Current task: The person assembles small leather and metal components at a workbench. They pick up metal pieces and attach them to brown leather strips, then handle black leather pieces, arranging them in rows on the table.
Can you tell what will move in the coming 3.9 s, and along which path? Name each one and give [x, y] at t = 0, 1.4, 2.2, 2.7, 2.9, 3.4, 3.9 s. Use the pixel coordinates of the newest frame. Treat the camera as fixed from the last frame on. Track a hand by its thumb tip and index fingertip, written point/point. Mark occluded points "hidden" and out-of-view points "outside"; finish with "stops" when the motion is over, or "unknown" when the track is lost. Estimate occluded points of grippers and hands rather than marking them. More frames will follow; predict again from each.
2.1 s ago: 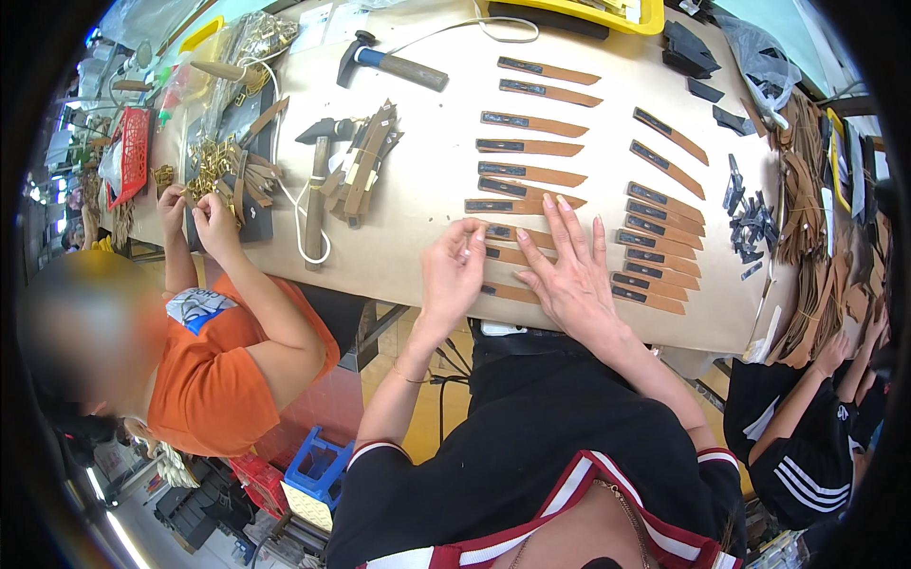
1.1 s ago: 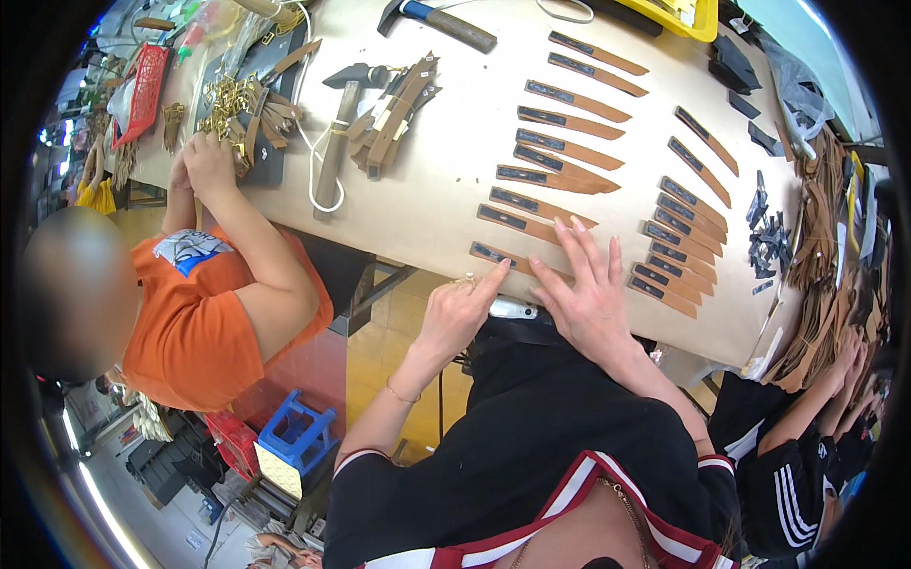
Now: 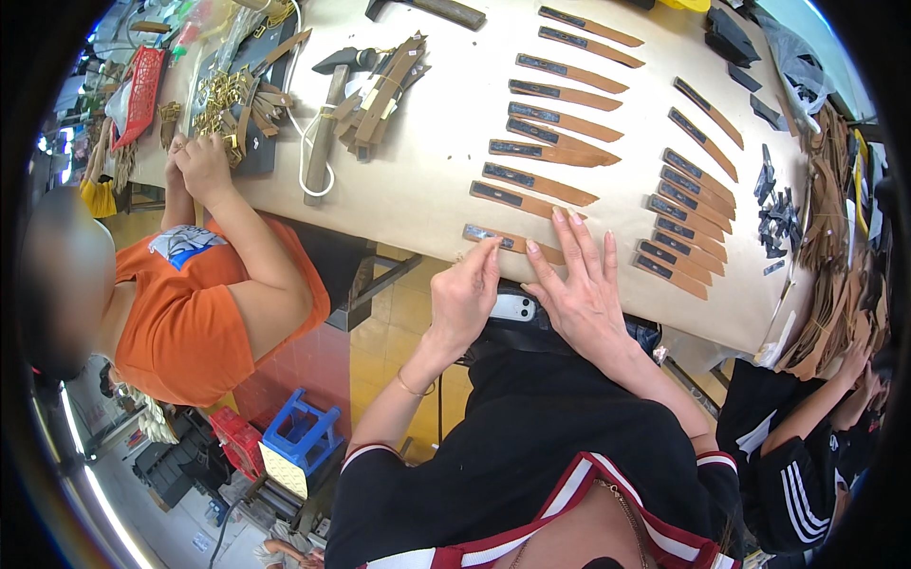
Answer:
left hand: [495, 253]/[495, 237] [687, 396]/[678, 400] [656, 337]/[656, 322] [667, 348]/[672, 333] [676, 369]/[684, 354] [539, 219]/[529, 154] [533, 222]/[519, 155]
right hand: [532, 291]/[529, 246] [619, 338]/[623, 334] [616, 340]/[610, 338] [703, 373]/[698, 376] [730, 283]/[733, 279] [587, 170]/[599, 160] [606, 190]/[617, 184]

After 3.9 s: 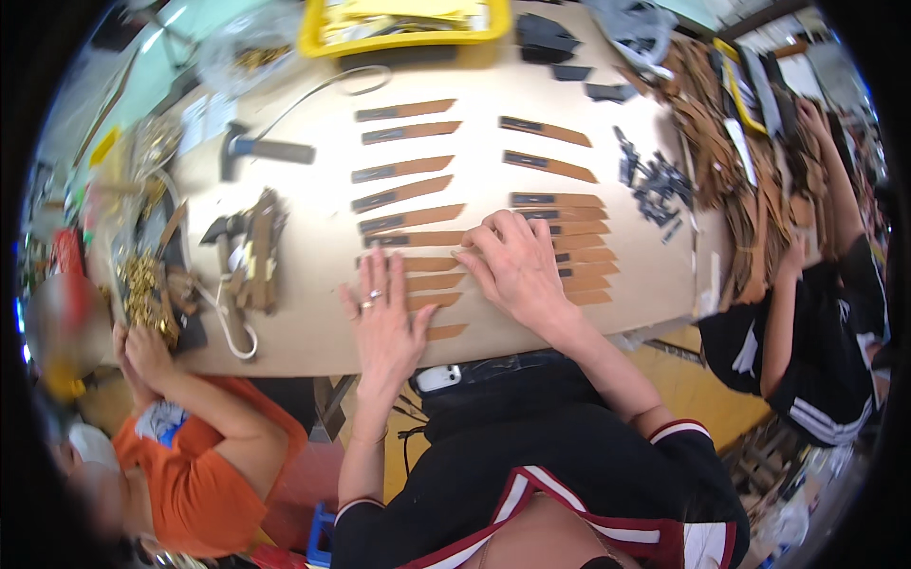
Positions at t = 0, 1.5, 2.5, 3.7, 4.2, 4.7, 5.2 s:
brown leather strip with metal plate: [411, 263] [427, 245] stops
left hand: [429, 305]/[391, 255] [540, 312]/[532, 254] [473, 127]/[467, 97] [332, 30]/[330, 15] [369, 31]/[365, 15] [511, 152]/[519, 141] [539, 132]/[543, 116]
right hand: [472, 255]/[481, 245] [624, 230]/[631, 211] [531, 176]/[539, 143] [546, 152]/[545, 134] [547, 154]/[545, 135] [630, 180]/[634, 170] [626, 126]/[634, 105]

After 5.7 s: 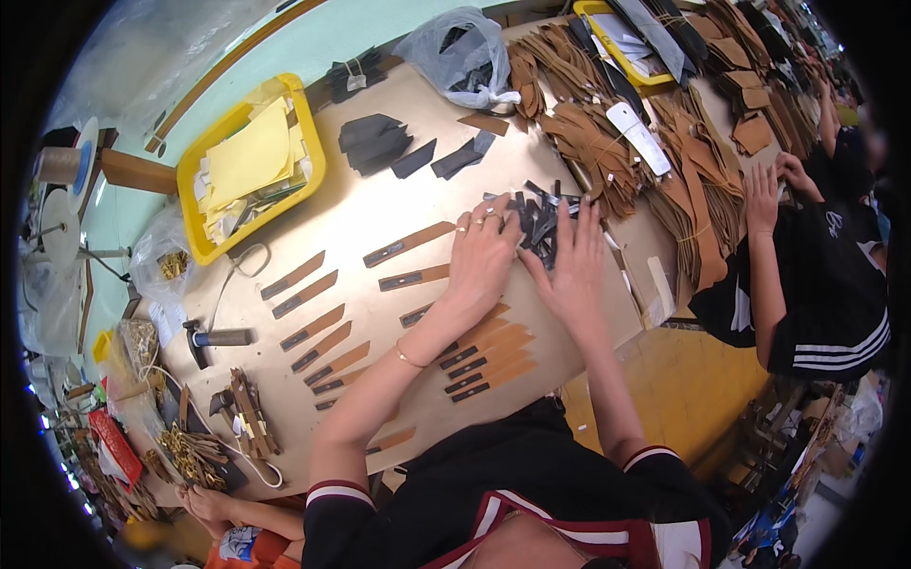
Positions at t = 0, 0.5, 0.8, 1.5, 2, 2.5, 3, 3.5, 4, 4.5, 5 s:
pile of small dark metal plates: [538, 223] [519, 189] [537, 176] [523, 190] [541, 190] stops
black leather piece: [413, 159] [413, 159] [413, 159] [413, 159] [413, 159] [423, 173] [473, 227] stops
left hand: [508, 239]/[513, 214] [400, 185]/[402, 168] [407, 185]/[404, 165] [444, 264]/[441, 235] [431, 269]/[424, 253] [426, 273]/[418, 250] [435, 269]/[411, 233] [452, 284]/[437, 245] [459, 302]/[442, 256] [407, 293]/[379, 253] [410, 320]/[383, 285]
right hand: [525, 253]/[567, 201] [493, 201]/[500, 173] [528, 204]/[528, 177] [515, 227]/[506, 204] [473, 184]/[471, 166] [448, 176]/[451, 162] [497, 225]/[481, 209] [495, 225]/[496, 222] [496, 235]/[495, 225] [388, 146]/[389, 122] [389, 123]/[401, 112]

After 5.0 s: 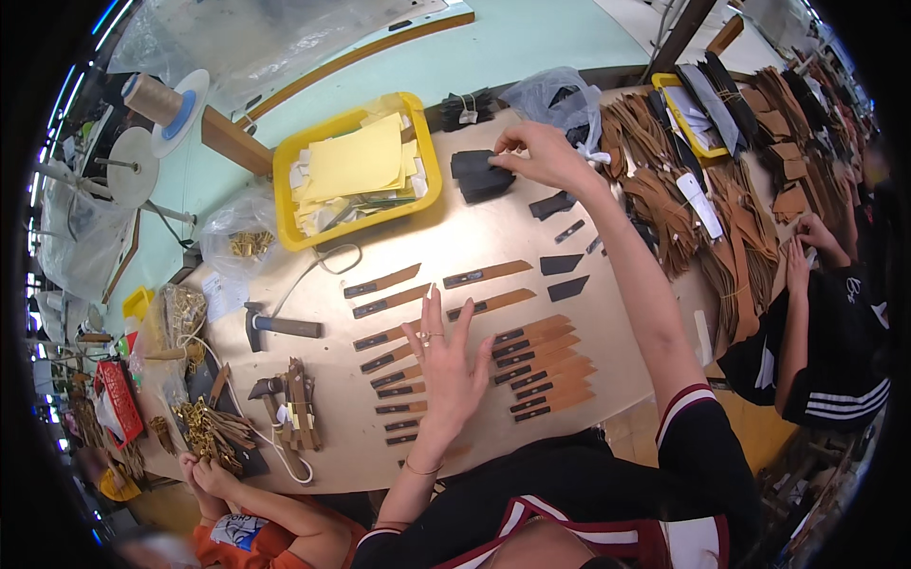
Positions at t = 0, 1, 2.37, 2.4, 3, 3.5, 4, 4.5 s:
black leather piece: hidden hidden [537, 229] [539, 229] [558, 235] [557, 231] [548, 224] [548, 224]
stack of black leather pieces: [477, 165] [482, 166] [566, 246] [576, 239] [696, 277] [708, 277] stops
gray-black leather scraps: [552, 205] [552, 205] [552, 205] [552, 205] [552, 205] [552, 205] [562, 184] [541, 176]
left hand: [489, 340]/[471, 305] [549, 273]/[549, 254] [526, 236]/[523, 231] [530, 236]/[527, 231] [556, 271]/[553, 256] [553, 243]/[551, 232] [554, 197]/[549, 185] [564, 267]/[561, 250]
right hand: [494, 160]/[503, 152] [501, 179]/[506, 156] [572, 259]/[578, 226] [580, 253]/[586, 221] [688, 285]/[686, 262] [700, 284]/[697, 260] [707, 289]/[704, 264] [706, 289]/[704, 265]

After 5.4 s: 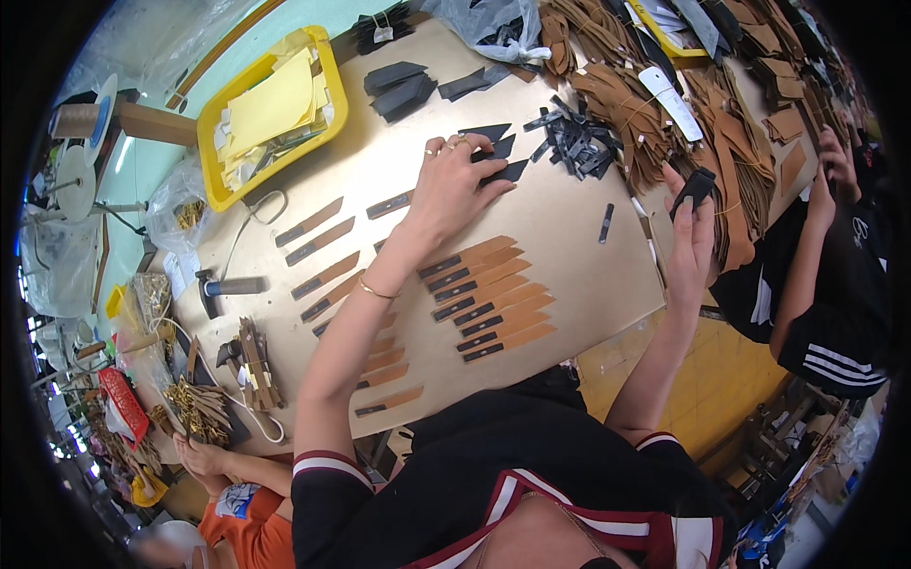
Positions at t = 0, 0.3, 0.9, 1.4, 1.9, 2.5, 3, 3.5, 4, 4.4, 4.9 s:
stack of black leather pieces: [693, 191] [691, 188] [520, 259] [506, 255] [417, 208] [440, 208] [467, 217] [499, 253] [509, 266] [425, 257] [489, 258]
left hand: [508, 187]/[502, 167] [508, 188]/[501, 166] [507, 215]/[536, 264] [494, 227]/[524, 262] [400, 201]/[447, 199] [418, 198]/[467, 200] [444, 202]/[492, 213] [487, 232]/[521, 252] [493, 244]/[533, 261] [406, 248]/[454, 245] [478, 235]/[515, 256]
right hand: [685, 202]/[682, 173] [683, 201]/[678, 172] [540, 266]/[524, 229] [522, 260]/[526, 238] [534, 198]/[541, 193] [507, 181]/[509, 167] [513, 193]/[507, 156] [520, 256]/[510, 229] [538, 254]/[530, 230] [518, 209]/[509, 192] [515, 260]/[501, 227]

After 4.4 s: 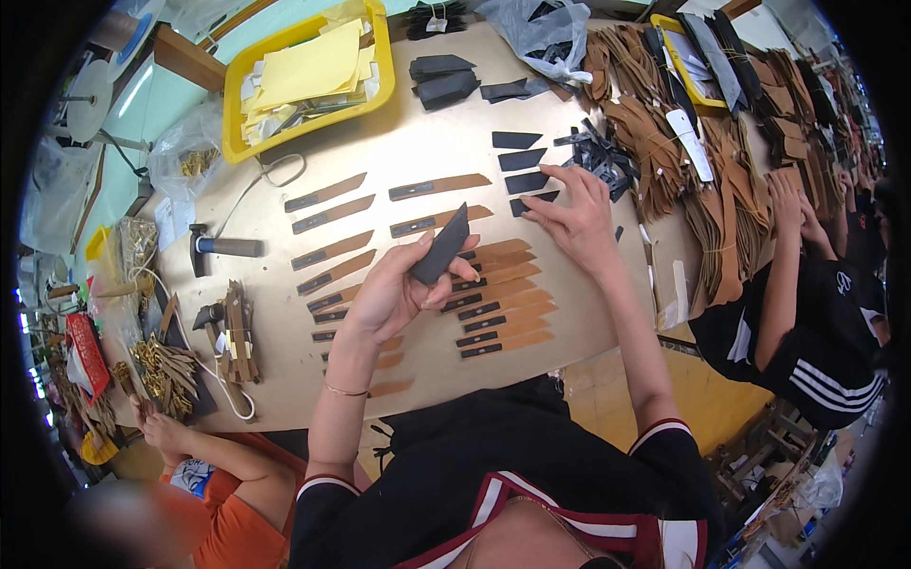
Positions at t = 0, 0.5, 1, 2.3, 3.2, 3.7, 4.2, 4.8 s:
stack of black leather pieces: [443, 246] [506, 257] [528, 277] [549, 291] [562, 306] [570, 305] [563, 301] [463, 232]
left hand: [428, 233]/[472, 239] [499, 233]/[529, 260] [525, 250]/[551, 281] [553, 269]/[570, 305] [563, 303]/[555, 346] [569, 302]/[559, 343] [561, 298]/[548, 339] [453, 219]/[483, 233]
right hand: [533, 218]/[528, 200] [529, 263]/[523, 229] [547, 284]/[551, 259] [569, 303]/[574, 291] [561, 321]/[568, 312] [567, 321]/[572, 311] [561, 321]/[568, 311] [565, 228]/[568, 223]

